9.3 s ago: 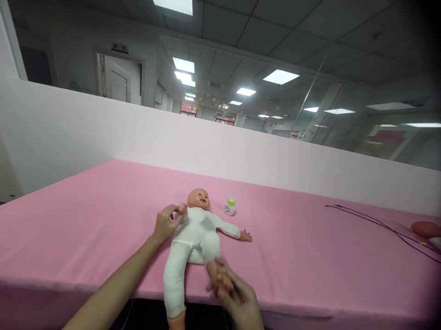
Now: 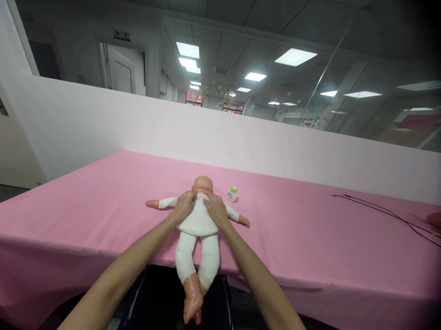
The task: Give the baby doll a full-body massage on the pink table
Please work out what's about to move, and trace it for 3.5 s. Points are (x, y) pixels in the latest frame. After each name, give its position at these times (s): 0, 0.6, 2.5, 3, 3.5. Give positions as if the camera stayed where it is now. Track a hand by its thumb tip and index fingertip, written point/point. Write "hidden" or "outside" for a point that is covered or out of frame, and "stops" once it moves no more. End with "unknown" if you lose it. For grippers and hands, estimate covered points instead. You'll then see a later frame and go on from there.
left hand: (194, 198)/(197, 200) (196, 200)/(197, 205) (197, 217)/(197, 223) (193, 231)/(195, 239) (194, 200)/(197, 203)
right hand: (206, 199)/(204, 195) (208, 203)/(204, 206) (205, 219)/(201, 223) (203, 233)/(198, 237) (206, 201)/(204, 202)

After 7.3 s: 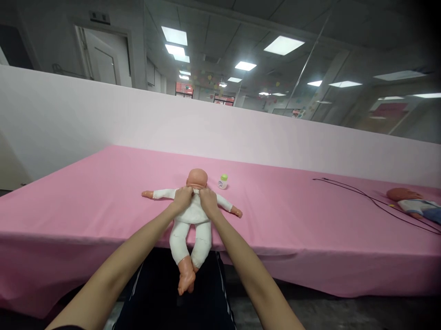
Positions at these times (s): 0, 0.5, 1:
left hand: (191, 194)/(192, 198) (190, 198)/(192, 202) (189, 205)/(190, 210)

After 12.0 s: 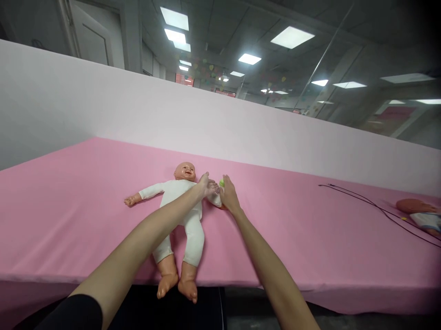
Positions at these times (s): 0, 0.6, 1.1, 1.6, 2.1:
left hand: (209, 173)/(217, 180) (203, 166)/(213, 174) (198, 156)/(209, 158) (188, 144)/(198, 141) (181, 156)/(180, 156)
right hand: (222, 187)/(222, 176) (223, 186)/(220, 177) (206, 165)/(209, 154) (183, 155)/(190, 139) (196, 161)/(201, 160)

